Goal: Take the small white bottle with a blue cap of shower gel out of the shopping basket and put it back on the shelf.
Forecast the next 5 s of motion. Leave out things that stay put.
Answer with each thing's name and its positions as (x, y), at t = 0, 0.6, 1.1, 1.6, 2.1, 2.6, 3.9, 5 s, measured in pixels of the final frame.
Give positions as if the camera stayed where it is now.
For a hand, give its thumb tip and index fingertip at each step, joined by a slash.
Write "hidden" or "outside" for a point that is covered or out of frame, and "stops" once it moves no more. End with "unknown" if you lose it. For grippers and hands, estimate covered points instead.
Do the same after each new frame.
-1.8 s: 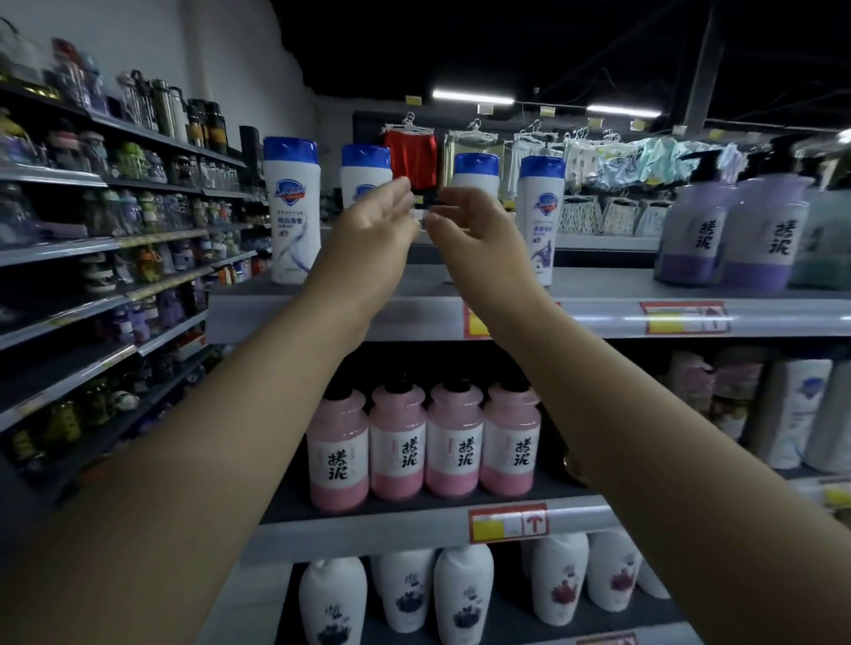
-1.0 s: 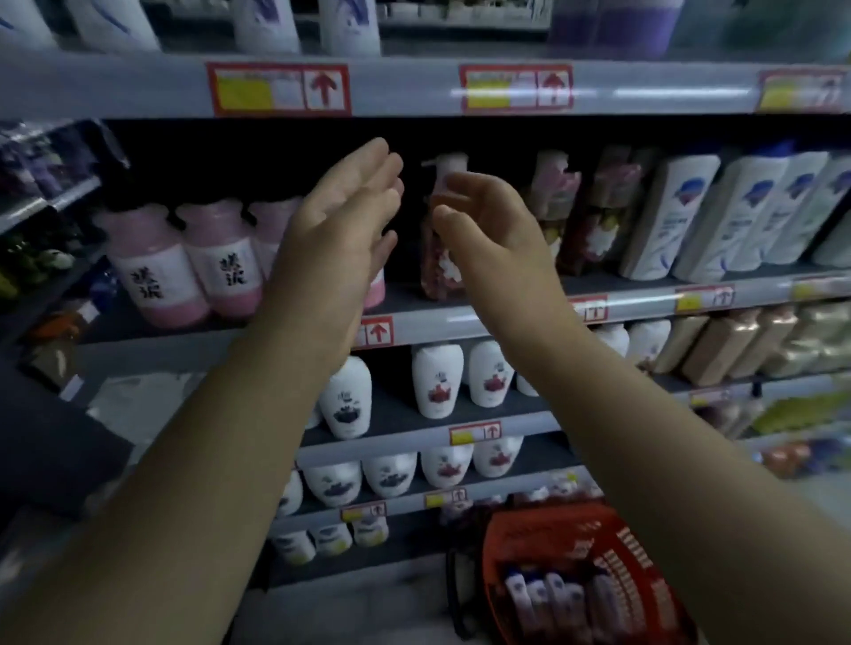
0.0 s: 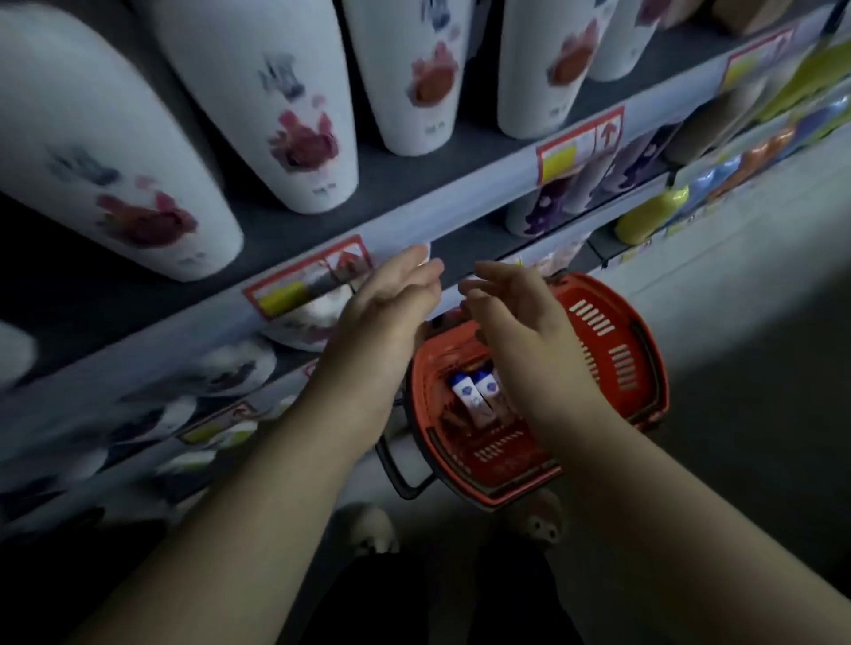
white blue-capped shower gel bottle: (472, 399) (472, 399) (472, 399) (471, 397) (475, 413) (477, 484) hidden hidden
left hand: (437, 279)/(444, 236) (479, 347)/(484, 339) unknown
right hand: (469, 286)/(465, 261) (508, 352)/(504, 351) unknown

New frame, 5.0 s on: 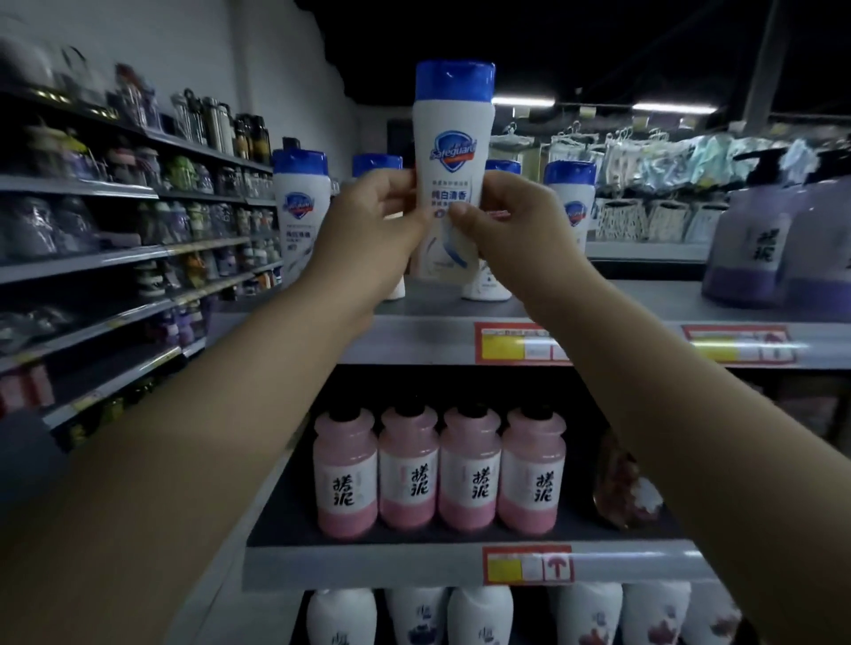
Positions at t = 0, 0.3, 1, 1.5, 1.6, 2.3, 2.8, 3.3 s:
white blue-capped shower gel bottle: (451, 173) (429, 198) (436, 227) (434, 243) (434, 243) (434, 243) hidden hidden
left hand: (435, 198)/(431, 169) (410, 232)/(435, 196) (418, 237)/(425, 209) (410, 253)/(410, 206) (399, 279)/(404, 228) (566, 586)/(559, 510) outside/(716, 641) outside
right hand: (450, 197)/(446, 188) (432, 213)/(432, 203) (438, 229)/(450, 219) (439, 237)/(452, 222) (443, 270)/(459, 252) (632, 628)/(607, 565) outside outside

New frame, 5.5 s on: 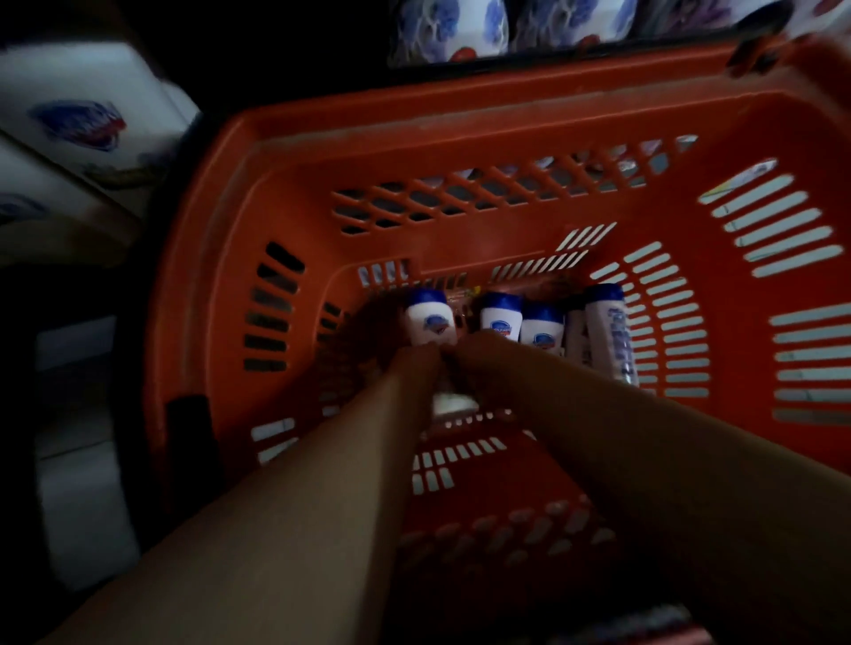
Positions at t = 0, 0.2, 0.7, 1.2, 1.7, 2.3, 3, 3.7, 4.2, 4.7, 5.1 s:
white blue-capped shower gel bottle: (436, 348) (453, 326) hidden hidden hidden hidden hidden hidden hidden hidden hidden
left hand: (449, 347)/(439, 356) (460, 322)/(466, 322) unknown
right hand: (425, 354)/(432, 355) (424, 315)/(432, 325) unknown

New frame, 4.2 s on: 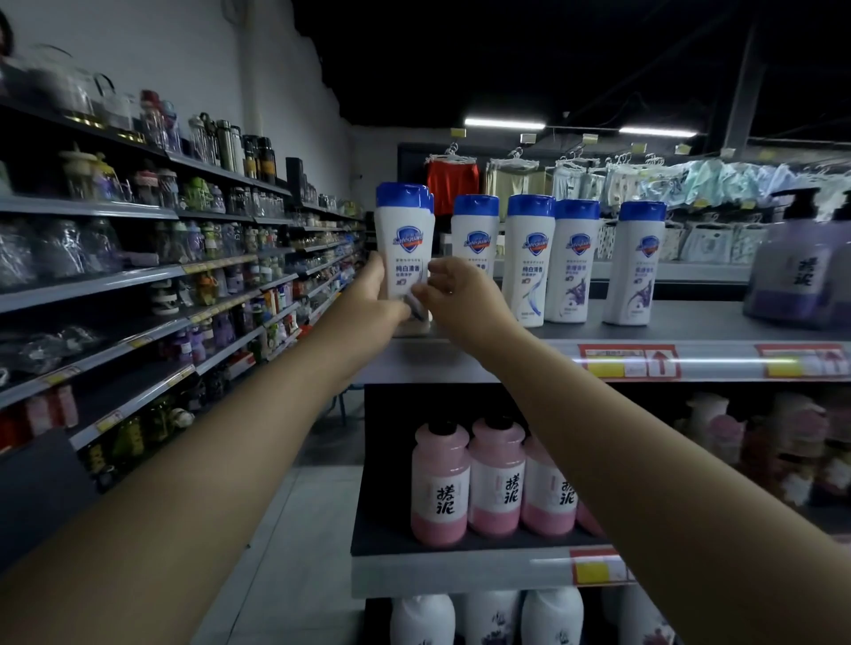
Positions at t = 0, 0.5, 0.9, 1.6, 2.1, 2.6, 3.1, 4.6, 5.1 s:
left hand: (412, 315)/(423, 261) (419, 332)/(425, 280) (473, 353)/(447, 310) (417, 309)/(418, 280) (431, 316)/(437, 283) (580, 428)/(550, 362) (756, 595)/(697, 522) outside outside
right hand: (411, 283)/(423, 264) (429, 297)/(439, 282) (514, 328)/(510, 307) (407, 310)/(416, 292) (428, 312)/(429, 290) (631, 419)/(610, 376) (767, 585)/(731, 541) outside unknown

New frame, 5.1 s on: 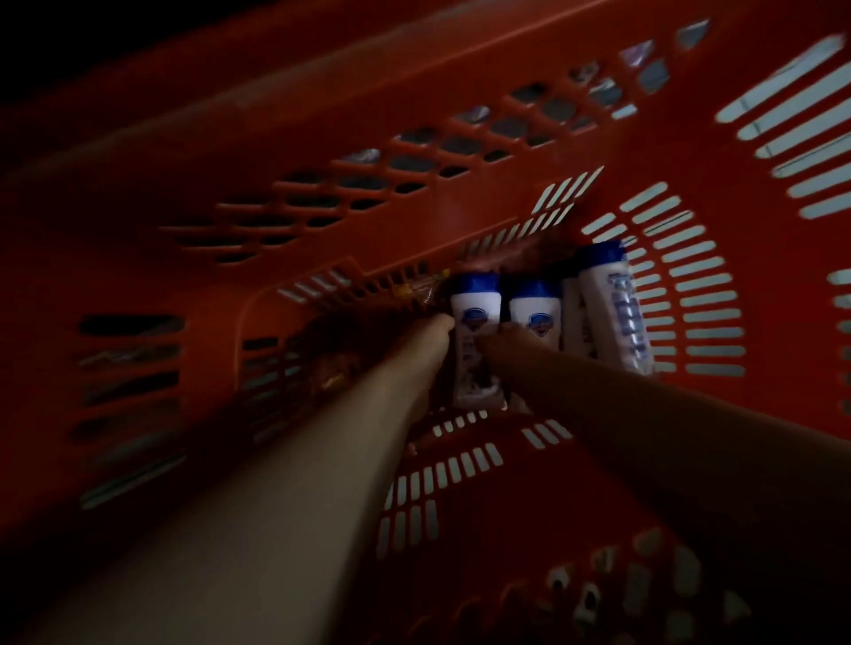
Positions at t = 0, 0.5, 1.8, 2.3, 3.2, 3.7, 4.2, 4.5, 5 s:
white blue-capped lavender shower gel bottle: (476, 339) (440, 336) hidden hidden hidden hidden hidden hidden hidden
left hand: (455, 320)/(476, 332) (434, 329)/(432, 302) unknown

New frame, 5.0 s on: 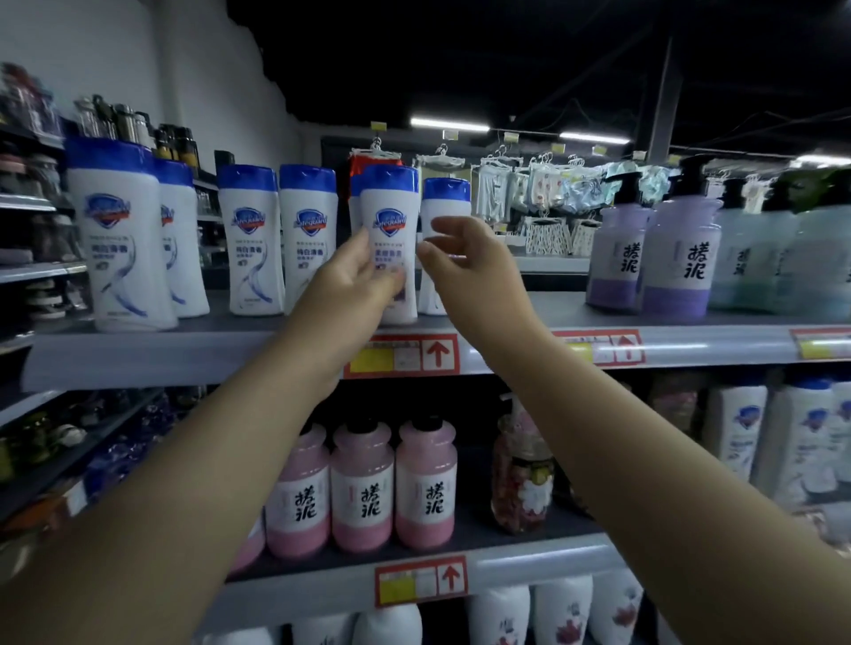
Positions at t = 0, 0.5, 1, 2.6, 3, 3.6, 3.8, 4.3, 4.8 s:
left hand: (402, 262)/(386, 214) (482, 314)/(476, 278) (539, 509)/(526, 459) outside unknown
right hand: (421, 238)/(428, 217) (573, 336)/(554, 307) (584, 521)/(564, 486) outside unknown

